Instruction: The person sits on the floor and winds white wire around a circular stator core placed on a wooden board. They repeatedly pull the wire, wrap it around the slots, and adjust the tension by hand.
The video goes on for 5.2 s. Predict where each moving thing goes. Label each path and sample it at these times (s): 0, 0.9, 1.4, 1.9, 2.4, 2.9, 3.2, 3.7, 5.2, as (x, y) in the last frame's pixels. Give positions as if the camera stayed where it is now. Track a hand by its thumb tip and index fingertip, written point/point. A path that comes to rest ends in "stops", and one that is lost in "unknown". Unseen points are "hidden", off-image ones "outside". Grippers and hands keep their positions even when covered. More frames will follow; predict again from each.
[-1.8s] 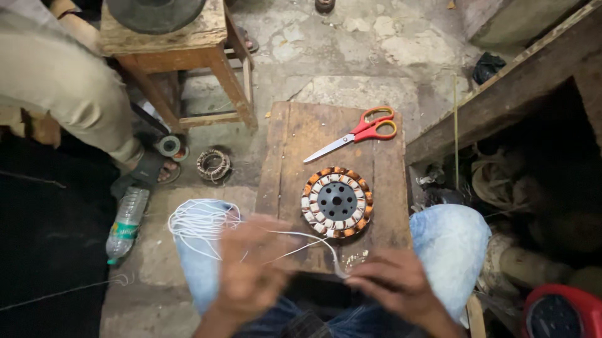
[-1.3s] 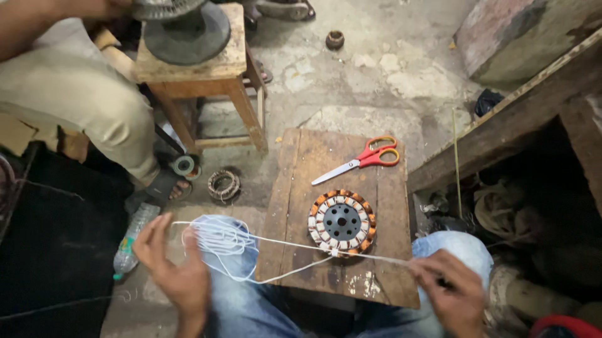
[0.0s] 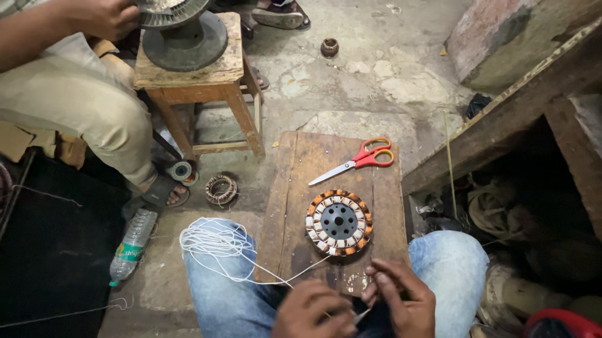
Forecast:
left hand: (349, 324)/(347, 314) (327, 281)/(322, 279) (326, 265)/(318, 258) (328, 266)/(321, 260) (329, 268)/(332, 252) (333, 271)/(332, 259) (338, 322)/(340, 302) (324, 301)/(335, 302) (326, 308)/(328, 299)
right hand: (379, 281)/(374, 265) (356, 293)/(358, 284) (369, 253)/(369, 246) (361, 248)/(363, 243) (343, 244)/(345, 237) (324, 308)/(327, 298) (320, 335)/(317, 310) outside (335, 297)/(337, 288)

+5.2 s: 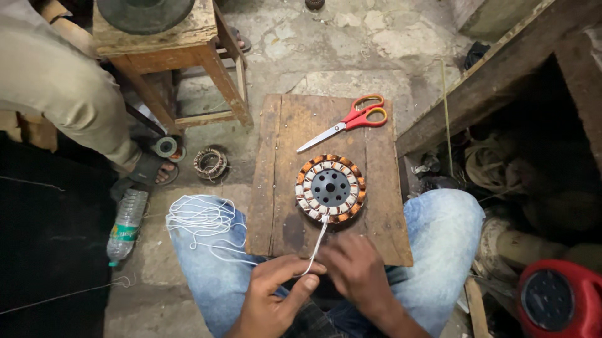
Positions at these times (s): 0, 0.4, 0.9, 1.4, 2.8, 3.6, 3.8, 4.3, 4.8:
long white wire: (221, 230) (225, 228) (228, 235) (232, 239) (245, 250) (247, 254) (247, 254) (252, 253) (256, 256)
left hand: (316, 278)/(318, 269) (321, 281)/(325, 271) (317, 273)/(319, 261) (331, 290)/(330, 276) (325, 297)/(330, 290) (318, 285)/(321, 276) (317, 281)/(319, 273) stops
right hand: (327, 266)/(329, 257) (344, 288)/(347, 276) (347, 335)/(341, 324) (333, 283)/(328, 268) (340, 259)/(347, 241) (325, 291)/(327, 287) (351, 316)/(343, 304) (334, 327)/(325, 321) (333, 313)/(323, 303)

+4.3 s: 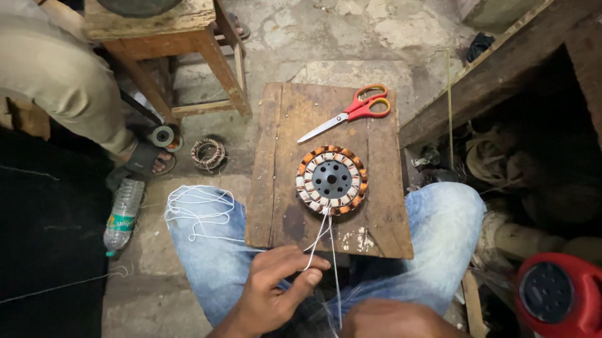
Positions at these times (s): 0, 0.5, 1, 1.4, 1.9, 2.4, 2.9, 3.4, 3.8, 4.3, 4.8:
long white wire: (254, 247) (258, 249) (265, 247) (271, 246) (277, 247) (278, 244) (303, 245) (319, 252) stops
left hand: (319, 274)/(322, 266) (321, 274)/(323, 265) (326, 277)/(327, 270) (326, 277)/(328, 270) (325, 275)/(326, 268) (323, 273)/(325, 265) (313, 256)/(314, 251) (323, 267)/(322, 257) stops
right hand: (338, 322)/(329, 315) (336, 307)/(326, 297) (326, 265)/(323, 251) (334, 261)/(343, 250) (345, 285)/(346, 268) (348, 292)/(348, 281) (344, 322)/(341, 321) (340, 326)/(334, 316) (333, 260)/(335, 248) (331, 245)/(334, 231) (337, 264)/(342, 246)

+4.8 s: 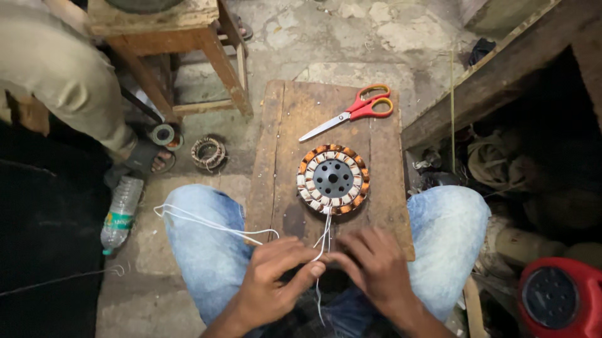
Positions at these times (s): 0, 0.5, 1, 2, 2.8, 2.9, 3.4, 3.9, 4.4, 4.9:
long white wire: (320, 252) (324, 247) (323, 249) (329, 260) (321, 235) (317, 232) (311, 232) (318, 235) (327, 213) (334, 202)
left hand: (323, 267)/(322, 258) (317, 263)/(316, 252) (315, 271)/(319, 262) (335, 316)/(339, 301) (318, 257)/(330, 252) (313, 255)/(325, 250) (312, 255)/(324, 251) (322, 262)/(331, 259) (311, 207)/(317, 191) (319, 226)/(330, 211)
right hand: (337, 264)/(342, 246) (342, 311)/(341, 298) (337, 308)/(340, 300) (339, 256)/(344, 238) (336, 238)/(340, 221) (336, 231)/(339, 214) (337, 224)/(333, 208) (334, 239)/(330, 221) (337, 237)/(335, 226) (341, 237)/(341, 230)

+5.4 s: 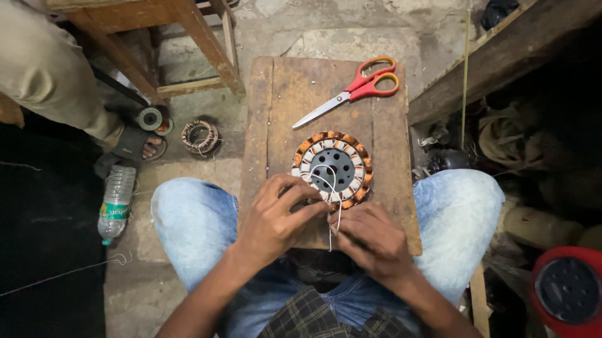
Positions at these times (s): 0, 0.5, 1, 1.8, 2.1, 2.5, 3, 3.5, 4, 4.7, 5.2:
long white wire: (332, 192) (331, 187) (330, 183) (346, 249) (320, 238) (329, 239) (328, 237) (342, 274) (313, 267) (302, 257) (252, 204)
left hand: (312, 218)/(326, 202) (309, 216)/(321, 200) (315, 216)/(328, 195) (317, 215)/(328, 196) (315, 214)/(325, 195) (311, 216)/(325, 196) (316, 224)/(326, 201) (340, 293)/(343, 281) (269, 276)/(272, 274) (241, 250)/(260, 244) (131, 219)/(139, 203)
right hand: (337, 232)/(336, 221) (333, 197)/(336, 188) (341, 190)/(347, 182) (340, 255)/(347, 235) (326, 260)/(325, 248) (341, 273)/(338, 275) (329, 281)/(332, 285) (413, 263)/(405, 270) (373, 274)/(374, 265) (380, 252)/(380, 242) (361, 258)/(362, 249)

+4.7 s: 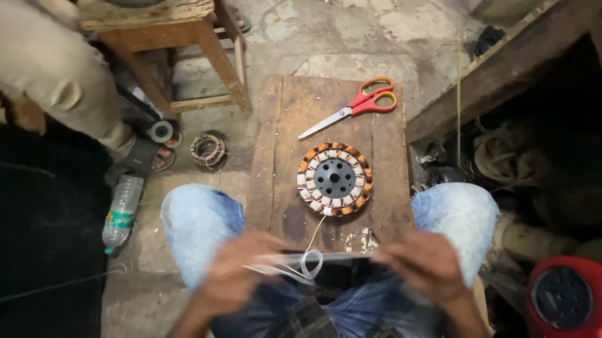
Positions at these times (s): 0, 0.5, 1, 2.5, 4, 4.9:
long white wire: (306, 263) (261, 212) (261, 231) (237, 215) (220, 216) (228, 217)
left hand: (248, 255)/(266, 250) (147, 224)/(156, 208) (166, 248)/(178, 239) (156, 222)/(152, 213) (296, 266)/(284, 234) (205, 237)/(221, 228)
right hand: (380, 259)/(379, 250) (361, 264)/(363, 255) (374, 246)/(375, 239) (404, 223)/(405, 215) (354, 265)/(352, 253) (403, 236)/(402, 224)

